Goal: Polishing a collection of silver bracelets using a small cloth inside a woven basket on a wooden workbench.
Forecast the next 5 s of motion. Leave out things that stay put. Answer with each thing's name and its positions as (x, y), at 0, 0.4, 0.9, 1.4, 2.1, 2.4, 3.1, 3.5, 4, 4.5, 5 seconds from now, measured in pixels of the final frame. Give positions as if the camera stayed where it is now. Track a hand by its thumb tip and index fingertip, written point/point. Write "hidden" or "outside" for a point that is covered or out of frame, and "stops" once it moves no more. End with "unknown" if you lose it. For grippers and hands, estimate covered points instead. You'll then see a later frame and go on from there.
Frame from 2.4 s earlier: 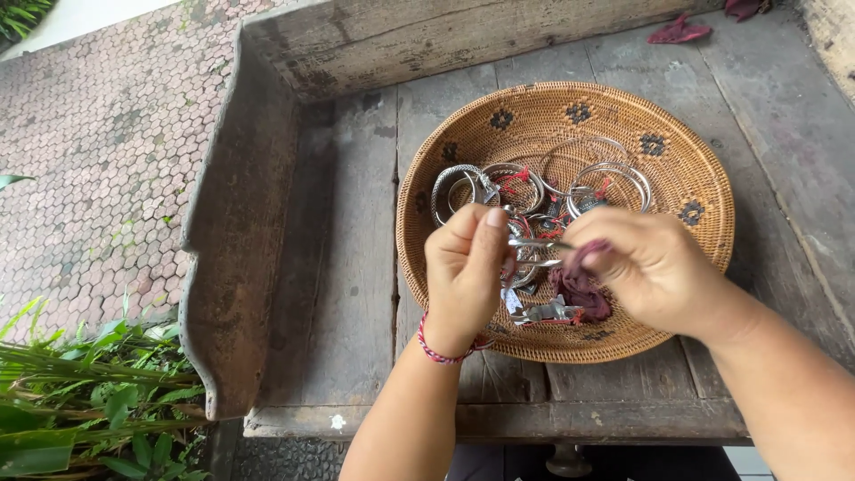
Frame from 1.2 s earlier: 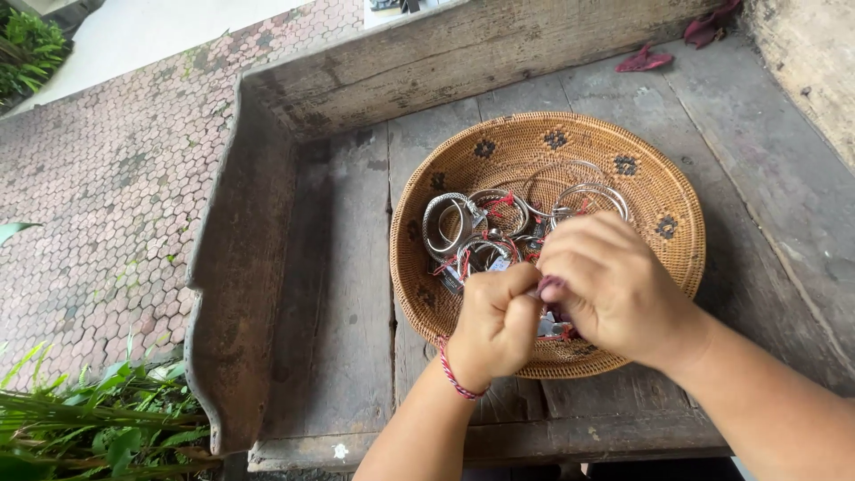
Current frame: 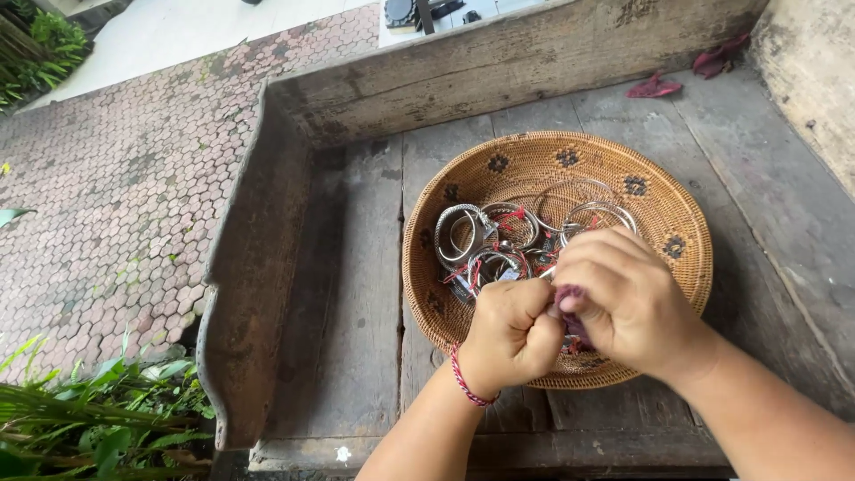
smooth silver bangle: (549, 278) (552, 278) (552, 281) (543, 276) (551, 284) (548, 285) (536, 273) (540, 300) (532, 338) (550, 349) (536, 352)
small maroon polishing cloth: (569, 299) (569, 305) (589, 270) (566, 292) (586, 275) (580, 277) (592, 281) (582, 294) (553, 327) (553, 314) (552, 351)
left hand: (548, 304)/(549, 325) (541, 309)/(551, 323) (525, 306)/(520, 323) (536, 307)/(522, 326) (531, 309)/(521, 329) (529, 304)/(512, 326) (492, 242)/(513, 248) (547, 258)/(527, 295) (549, 278)/(538, 322) (555, 282)/(553, 317) (550, 289)/(516, 311)
right hand: (559, 309)/(556, 298) (554, 313)/(561, 297) (593, 271)/(571, 263) (558, 297)/(561, 278) (580, 284)/(573, 269) (583, 285)/(574, 269) (589, 281)/(569, 276) (577, 308)/(576, 250) (550, 342)/(560, 309) (562, 314)/(566, 298) (551, 365)/(545, 343)

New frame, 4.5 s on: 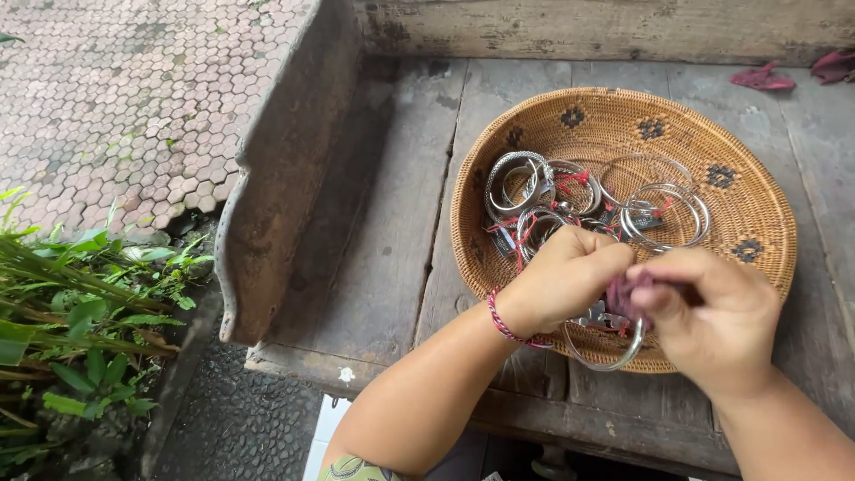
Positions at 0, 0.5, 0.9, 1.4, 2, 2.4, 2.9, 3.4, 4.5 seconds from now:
smooth silver bangle: (604, 327) (593, 327) (617, 286) (635, 249) (637, 260) (630, 249) (626, 250) (637, 252) (626, 277)
small maroon polishing cloth: (625, 293) (621, 330) (667, 261) (670, 238) (667, 262) (649, 270) (641, 253) (679, 227) (654, 271)
left hand: (629, 261)/(619, 296) (626, 267)/(584, 280) (630, 216)/(664, 219) (612, 255)/(595, 291) (628, 280)/(590, 303) (623, 273)/(587, 294) (622, 265)/(593, 292) (609, 268)/(570, 291) (612, 275)/(580, 298)
right hand: (640, 295)/(642, 280) (617, 343)/(614, 320) (663, 262)/(658, 249) (675, 243)/(658, 218) (674, 265)/(661, 251) (652, 275)/(652, 237) (663, 297)/(648, 255) (690, 248)/(687, 228) (653, 299)/(654, 271)

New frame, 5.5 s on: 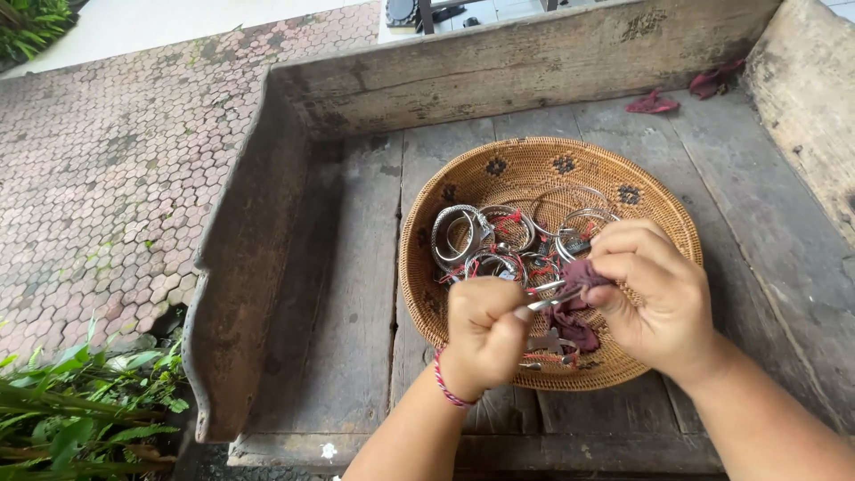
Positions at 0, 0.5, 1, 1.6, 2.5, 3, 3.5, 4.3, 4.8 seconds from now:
smooth silver bangle: (545, 295) (553, 299) (531, 275) (516, 274) (509, 287) (513, 289) (527, 279) (503, 291) (511, 294)
small maroon polishing cloth: (583, 278) (575, 297) (578, 300) (548, 319) (538, 304) (531, 317) (572, 289) (532, 321) (541, 304)
left hand: (523, 313)/(498, 335) (536, 317)/(518, 341) (505, 278)/(518, 258) (546, 271)/(514, 236) (488, 242)/(496, 244) (500, 242)/(501, 243) (518, 269)/(502, 243) (494, 261)/(489, 276) (485, 242)/(480, 265)
right hand: (589, 296)/(592, 275) (577, 322)/(580, 294) (580, 315)/(576, 297) (536, 333)/(540, 311) (539, 315)/(539, 297) (530, 331)/(531, 310) (568, 309)/(575, 292) (534, 346)/(532, 323) (533, 320)/(540, 315)

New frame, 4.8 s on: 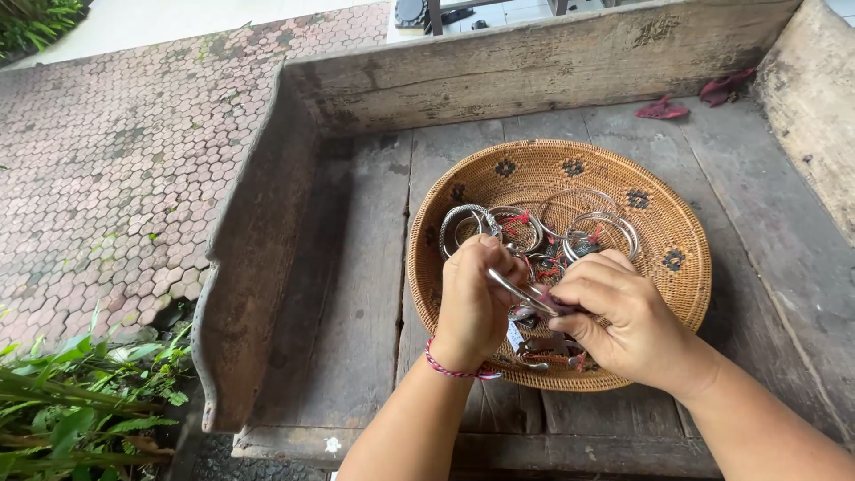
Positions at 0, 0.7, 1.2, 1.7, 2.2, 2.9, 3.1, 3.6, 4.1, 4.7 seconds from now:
smooth silver bangle: (524, 291) (574, 304) (564, 292) (572, 284) (563, 282) stops
small maroon polishing cloth: (554, 302) (611, 289) (596, 284) (596, 274) (582, 282) (586, 280) (589, 274) (583, 285) (574, 302) (586, 285)
left hand: (499, 238)/(493, 261) (533, 287)/(518, 337) (532, 279)/(520, 333) (556, 283)/(544, 337) (553, 280)/(542, 332) (549, 282)/(536, 333) (548, 282)/(540, 334) (547, 280)/(534, 331) (546, 279)/(530, 329) (550, 282)/(537, 332)
right hand: (546, 317)/(552, 313) (622, 316)/(615, 284) (602, 300)/(606, 270) (605, 291)/(592, 258) (590, 301)/(581, 278) (595, 292)/(593, 272) (606, 283)/(593, 262) (601, 293)/(592, 275) (590, 313)/(577, 298) (599, 310)/(590, 281)

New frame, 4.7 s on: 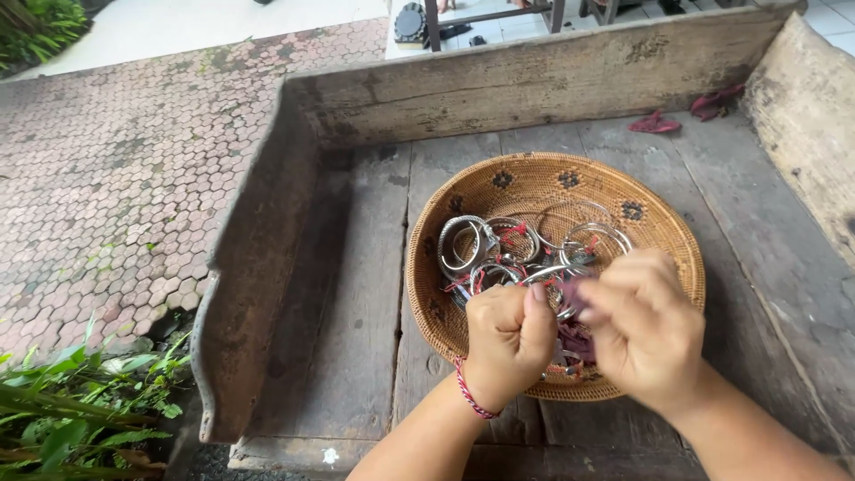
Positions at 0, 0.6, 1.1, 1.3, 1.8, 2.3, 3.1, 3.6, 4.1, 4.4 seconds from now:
smooth silver bangle: (553, 285) (549, 288) (559, 289) (551, 290) (556, 285) (551, 292) (546, 283) (536, 295) (518, 292) (504, 310)
small maroon polishing cloth: (574, 293) (583, 265) (566, 310) (576, 285) (565, 311) (574, 286) (573, 283) (571, 294) (557, 312) (540, 323)
left hand: (539, 289)/(528, 339) (527, 286)/(513, 338) (536, 286)/(518, 337) (533, 286)/(530, 340) (539, 290)/(523, 337) (528, 284)/(513, 338) (538, 289)/(521, 342) (486, 249)/(503, 308) (525, 262)/(497, 283) (473, 246)/(466, 287)
right hand: (587, 316)/(578, 288) (593, 288)/(589, 268) (585, 318)/(570, 301) (596, 300)/(584, 273) (572, 336)/(565, 312) (591, 295)/(582, 275) (586, 301)/(579, 279) (576, 299)/(570, 294) (555, 327)/(550, 311) (548, 338)/(538, 322)

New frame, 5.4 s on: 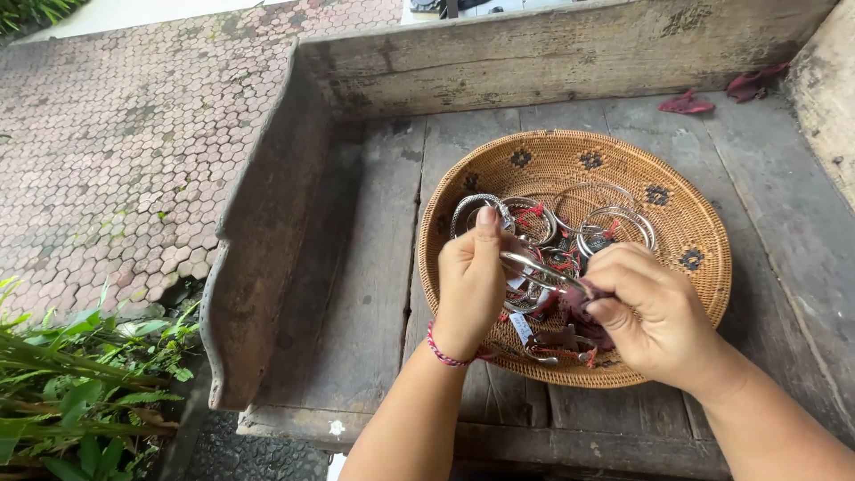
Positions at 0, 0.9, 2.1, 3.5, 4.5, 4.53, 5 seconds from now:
smooth silver bangle: (541, 271) (531, 294) (524, 290) (523, 300) (554, 267) (549, 268) (550, 273)
small maroon polishing cloth: (588, 299) (564, 312) (565, 318) (574, 316) (587, 302) (578, 305) (579, 316)
left hand: (489, 212)/(528, 257) (508, 229)/(484, 275) (502, 226)/(493, 276) (484, 230)/(474, 280) (574, 282)/(544, 223) (558, 272)/(537, 224) (563, 272)/(557, 234)
right hand: (593, 311)/(583, 297) (573, 333)/(562, 314) (559, 326)/(553, 321) (569, 334)/(553, 317) (582, 328)/(576, 301) (577, 328)/(573, 304) (578, 333)/(576, 314)

